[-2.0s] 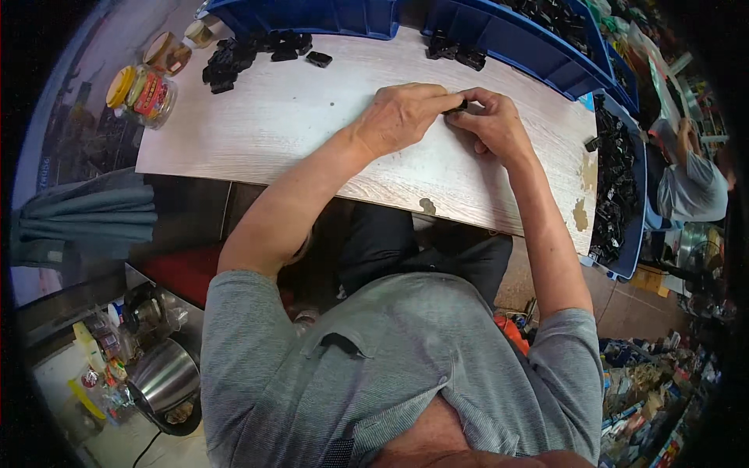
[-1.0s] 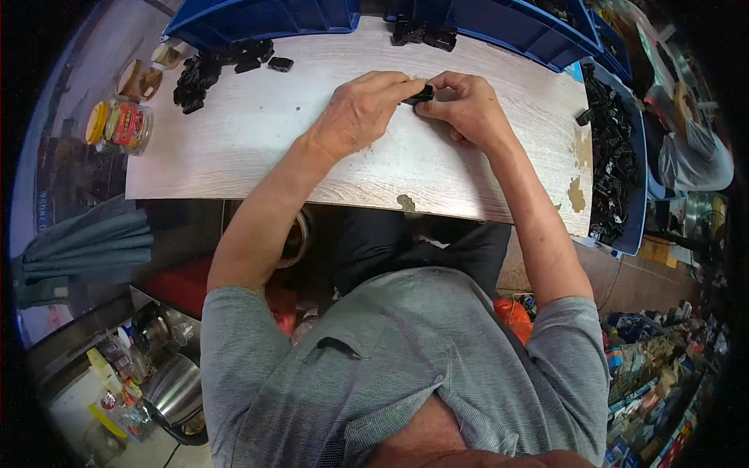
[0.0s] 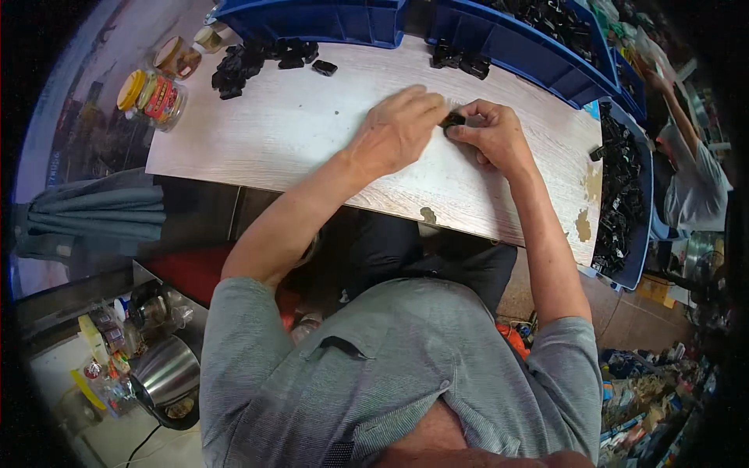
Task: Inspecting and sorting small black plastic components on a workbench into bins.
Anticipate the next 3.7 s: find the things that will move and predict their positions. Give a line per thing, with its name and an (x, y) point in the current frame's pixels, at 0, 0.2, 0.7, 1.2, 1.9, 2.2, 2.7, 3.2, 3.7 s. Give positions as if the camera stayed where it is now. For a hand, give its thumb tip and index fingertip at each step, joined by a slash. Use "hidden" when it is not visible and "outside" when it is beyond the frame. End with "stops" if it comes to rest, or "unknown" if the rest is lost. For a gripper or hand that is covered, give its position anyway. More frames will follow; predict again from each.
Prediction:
black plastic housing: (453, 119) (451, 111) (533, 107) hidden hidden hidden hidden hidden hidden
black plastic insert: (324, 68) (334, 75) (358, 93) (393, 95) (400, 93) (399, 93) (401, 93) (446, 103) (460, 108)
black plastic housing: (474, 67) (474, 67) (474, 67) (474, 67) (470, 73) (464, 88) (460, 92) (454, 105) (464, 107)
left hand: (428, 122)/(444, 106) (335, 78)/(345, 54) (342, 100)/(353, 83) (377, 103)/(388, 86) (389, 103)/(394, 85) (391, 103)/(395, 84) (394, 102)/(398, 84) (439, 104)/(450, 91) (445, 108)/(458, 98)
right hand: (450, 129)/(457, 120) (451, 126)/(460, 118) (539, 112)/(544, 118) (588, 124)/(588, 123) (468, 85)/(485, 91) (468, 103)/(480, 99) (461, 103)/(467, 89) (446, 113)/(451, 102) (447, 115)/(454, 107)

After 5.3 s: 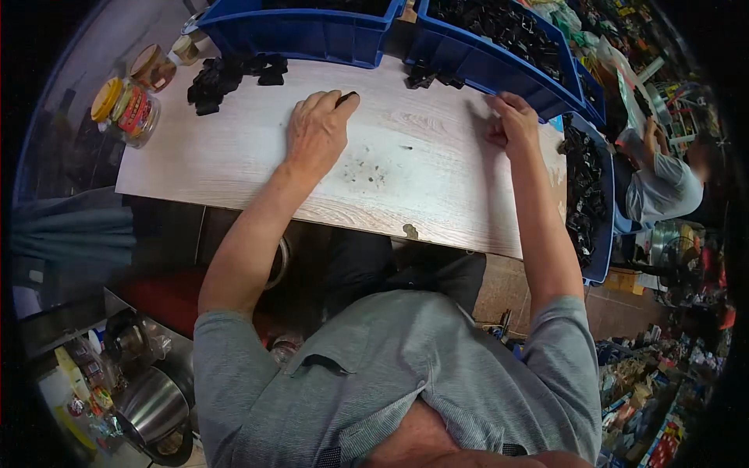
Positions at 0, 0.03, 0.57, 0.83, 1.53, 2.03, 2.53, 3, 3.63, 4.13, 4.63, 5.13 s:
black plastic insert: (346, 99) (350, 98) (356, 99) (362, 106) (378, 124) (407, 106) (426, 116) (431, 116) hidden hidden hidden hidden
black plastic housing: (451, 80) (451, 80) (449, 87) (440, 101) (430, 110) (420, 114) (431, 115) (436, 117) hidden hidden hidden hidden
black plastic insert: (270, 80) (270, 80) (270, 80) (270, 80) (270, 80) (270, 80) (270, 80) (270, 80) (287, 81) (309, 98) (320, 101) (331, 104)
black plastic housing: hidden hidden hidden hidden hidden hidden hidden hidden hidden (421, 78) (417, 79) (403, 81)
left hand: (339, 110)/(351, 97) (342, 109)/(352, 96) (349, 107)/(349, 96) (353, 117)/(357, 109) (367, 128)/(365, 119) (398, 113)/(403, 97) (414, 115)/(427, 104) (410, 123)/(422, 109) (286, 85)/(285, 76) (297, 82)/(295, 81) (335, 112)/(341, 99) (337, 116)/(345, 103)
right hand: (492, 96)/(499, 96) (487, 92)/(494, 91) (448, 91)/(458, 100) (445, 103)/(454, 112) (437, 119)/(441, 111) (426, 124)/(428, 106) (422, 123)/(429, 113) (421, 128)/(426, 114) (549, 122)/(547, 126) (496, 112)/(499, 108) (431, 74)/(441, 85) (429, 81)/(436, 77)

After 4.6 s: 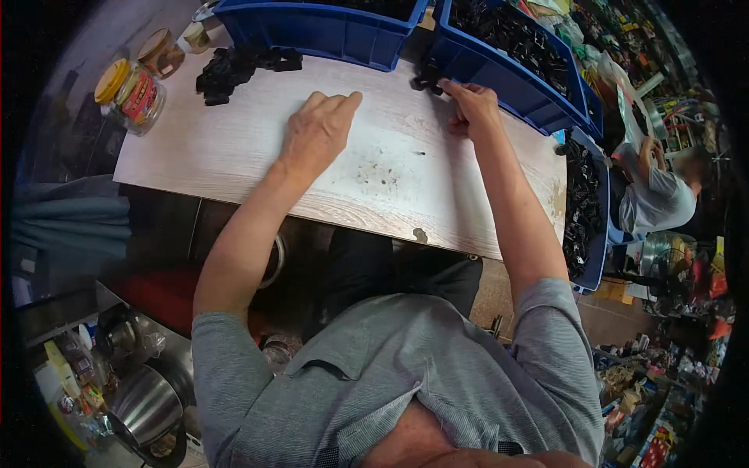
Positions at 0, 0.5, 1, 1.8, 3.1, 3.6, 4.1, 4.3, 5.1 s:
black plastic insert: (332, 100) (344, 104) (357, 109) (407, 120) hidden hidden hidden hidden hidden
black plastic housing: (426, 84) (412, 85) (416, 86) (416, 121) (434, 118) hidden hidden hidden hidden
black plastic insert: hidden hidden hidden hidden hidden (307, 77) (338, 88) (368, 99) (364, 100)
black plastic housing: hidden hidden hidden (435, 82) (435, 82) (435, 82) (435, 82) (435, 82) (417, 81)
left hand: (346, 112)/(352, 100) (348, 116)/(356, 104) (339, 107)/(358, 88) (394, 118)/(407, 109) (296, 66)/(301, 55) (295, 68)/(296, 66) (325, 96)/(330, 83) (353, 107)/(358, 93) (354, 109)/(358, 92)
right hand: (441, 81)/(449, 92) (439, 87)/(446, 84) (412, 99)/(419, 80) (408, 130)/(414, 118) (434, 129)/(442, 126) (557, 145)/(556, 147) (499, 119)/(504, 111) (462, 104)/(470, 90) (426, 93)/(438, 81)

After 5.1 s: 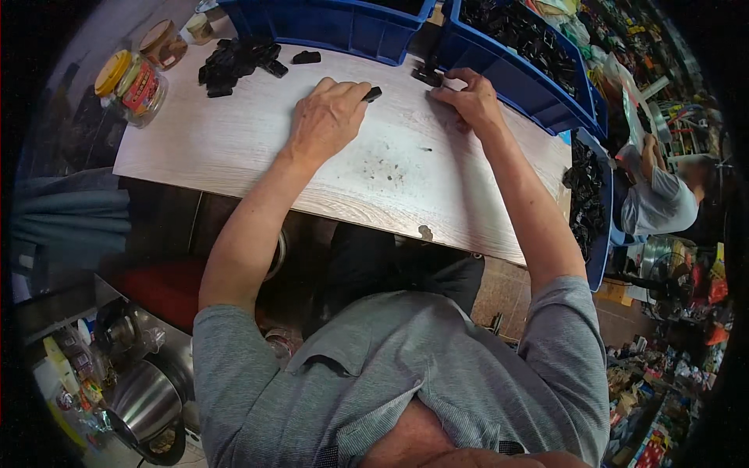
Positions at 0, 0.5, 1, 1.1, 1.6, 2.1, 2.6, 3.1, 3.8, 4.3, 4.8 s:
black plastic insert: (372, 94) (373, 91) (366, 94) (372, 94) (402, 99) (435, 118) (437, 118) hidden hidden hidden hidden
black plastic housing: (427, 76) (428, 100) (434, 121) (422, 115) (420, 112) (442, 119) (444, 119) (439, 120) (563, 164) hidden hidden
black plastic insert: (305, 57) (305, 57) (305, 57) (305, 57) (305, 57) (305, 57) (305, 57) (305, 57) (305, 57) (325, 64) (343, 72)
black plastic housing: (434, 67) (434, 67) (434, 67) (434, 67) (434, 67) (434, 67) (434, 67) (434, 67) (434, 67) (434, 67) (437, 114)
left hand: (362, 102)/(367, 85) (378, 106)/(386, 90) (424, 114)/(428, 100) (406, 100)/(406, 82) (391, 102)/(398, 88) (420, 115)/(435, 108) (422, 122)/(430, 110) (447, 75)/(441, 64) (403, 103)/(413, 81) (320, 62)/(327, 55) (337, 70)/(349, 62)
right hand: (436, 89)/(447, 77) (438, 106)/(442, 109) (439, 110)/(441, 119) (437, 111)/(442, 115) (422, 125)/(428, 115) (425, 126)/(429, 116) (424, 126)/(428, 116) (431, 126)/(440, 118) (563, 163)/(563, 164) (527, 142)/(529, 135) (441, 124)/(450, 104)

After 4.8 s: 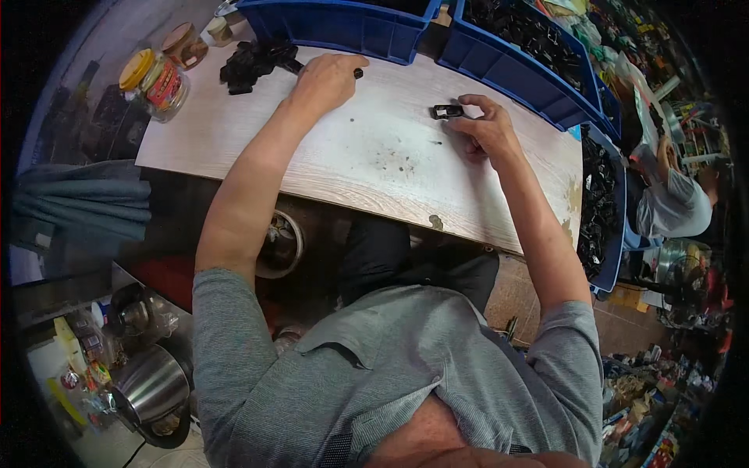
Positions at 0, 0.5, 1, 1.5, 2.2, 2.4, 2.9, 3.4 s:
black plastic insert: (357, 73) (369, 87) (396, 95) (450, 125) (450, 124) hidden hidden hidden
black plastic housing: (447, 111) (449, 112) (450, 119) (458, 125) (457, 125) (482, 133) hidden hidden
left hand: (351, 70)/(362, 63) (355, 70)/(362, 62) (380, 96)/(392, 84) (438, 120)/(450, 113) (433, 136)/(448, 111) (425, 133)/(434, 109) (423, 130)/(425, 116) (463, 116)/(469, 93)
right hand: (451, 120)/(460, 102) (444, 122)/(452, 113) (443, 129)/(450, 119) (441, 131)/(446, 123) (441, 131)/(448, 123) (475, 141)/(482, 134) (597, 187)/(595, 188) (595, 164)/(593, 169)

